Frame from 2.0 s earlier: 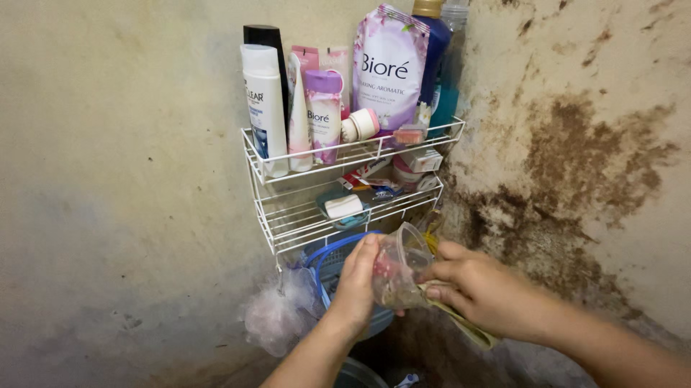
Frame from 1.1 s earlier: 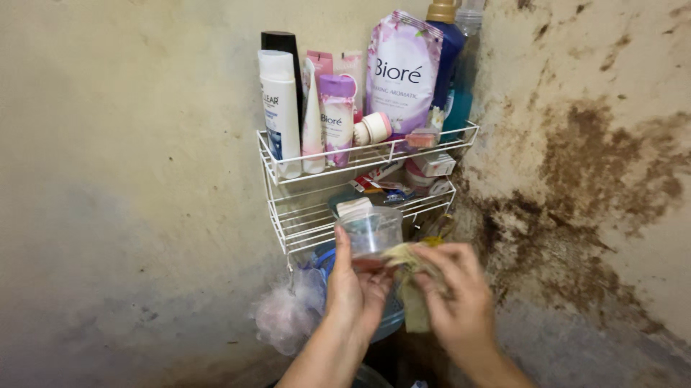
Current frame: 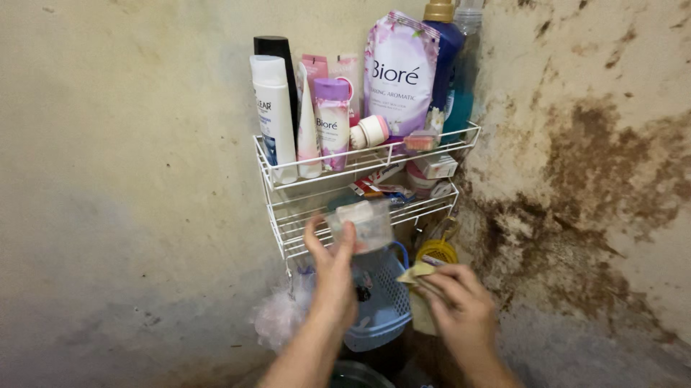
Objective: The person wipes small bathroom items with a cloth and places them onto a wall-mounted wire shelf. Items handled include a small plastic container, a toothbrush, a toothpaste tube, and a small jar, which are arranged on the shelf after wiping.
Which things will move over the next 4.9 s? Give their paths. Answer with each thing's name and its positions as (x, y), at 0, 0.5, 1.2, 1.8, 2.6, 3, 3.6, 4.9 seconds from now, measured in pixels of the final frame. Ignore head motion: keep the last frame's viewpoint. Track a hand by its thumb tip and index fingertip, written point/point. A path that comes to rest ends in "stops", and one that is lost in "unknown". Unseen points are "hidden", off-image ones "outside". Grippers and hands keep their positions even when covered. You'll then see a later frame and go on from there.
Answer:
clear plastic container: (361, 226) (327, 202) (332, 201) (351, 194) stops
olive cleaning cloth: (423, 293) (475, 326) (502, 334) (501, 337) (507, 345) (504, 347) (496, 347) (479, 340)
white soap bar: (355, 211) (355, 211) (355, 211) (355, 211) (358, 211) (343, 202) (310, 218) hidden
left hand: (346, 225)/(321, 216) (323, 225)/(299, 211) (311, 234)/(289, 222) (362, 224)/(343, 204) (350, 226)/(344, 196) (332, 205)/(333, 194) (305, 223)/(300, 203) (347, 228)/(370, 214)
right hand: (423, 290)/(426, 274) (476, 313)/(486, 299) (503, 325)/(510, 316) (502, 336)/(511, 323) (511, 347)/(523, 337) (510, 345)/(523, 337) (502, 347)/(513, 343) (481, 339)/(490, 328)

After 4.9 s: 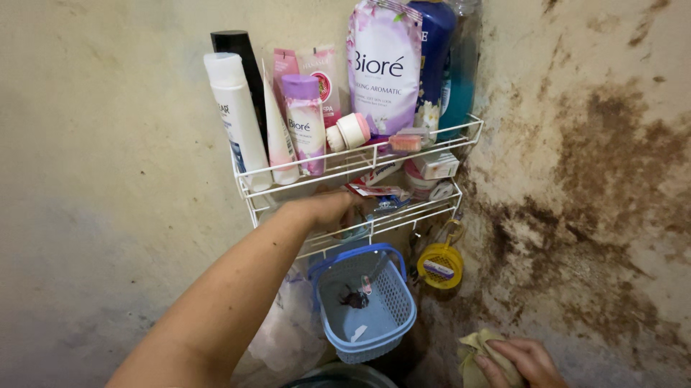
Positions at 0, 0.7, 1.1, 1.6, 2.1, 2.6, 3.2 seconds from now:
olive cleaning cloth: (482, 357) (480, 353) (484, 355) (482, 357) (487, 359) (490, 359) (502, 365)
left hand: (338, 233)/(363, 217) (303, 211)/(308, 203) (286, 223)/(288, 213) (342, 231)/(346, 219) (329, 234)/(335, 222) (343, 222)/(335, 215) (370, 196)/(355, 177)

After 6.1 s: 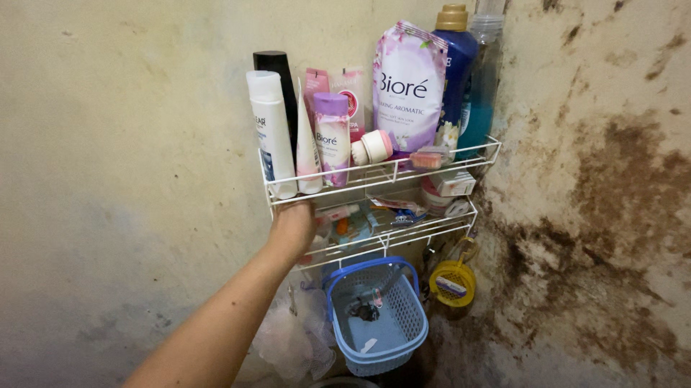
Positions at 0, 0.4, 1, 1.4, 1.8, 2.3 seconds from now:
olive cleaning cloth: hidden (486, 361) (378, 307) (332, 333) (317, 346) (326, 316)
red and white toothpaste tube: (333, 214) (328, 212) (306, 222) (302, 224) (301, 226) (308, 212)
left hand: (314, 223)/(313, 210) (327, 229)/(329, 218) (386, 300)/(375, 270) (329, 320)/(325, 302) (315, 336)/(309, 313) (327, 310)/(311, 285)
right hand: (490, 382)/(498, 370) (488, 360)/(496, 345) (380, 276)/(379, 270) (335, 220)/(327, 211) (331, 217)/(324, 207) (346, 211)/(346, 209)

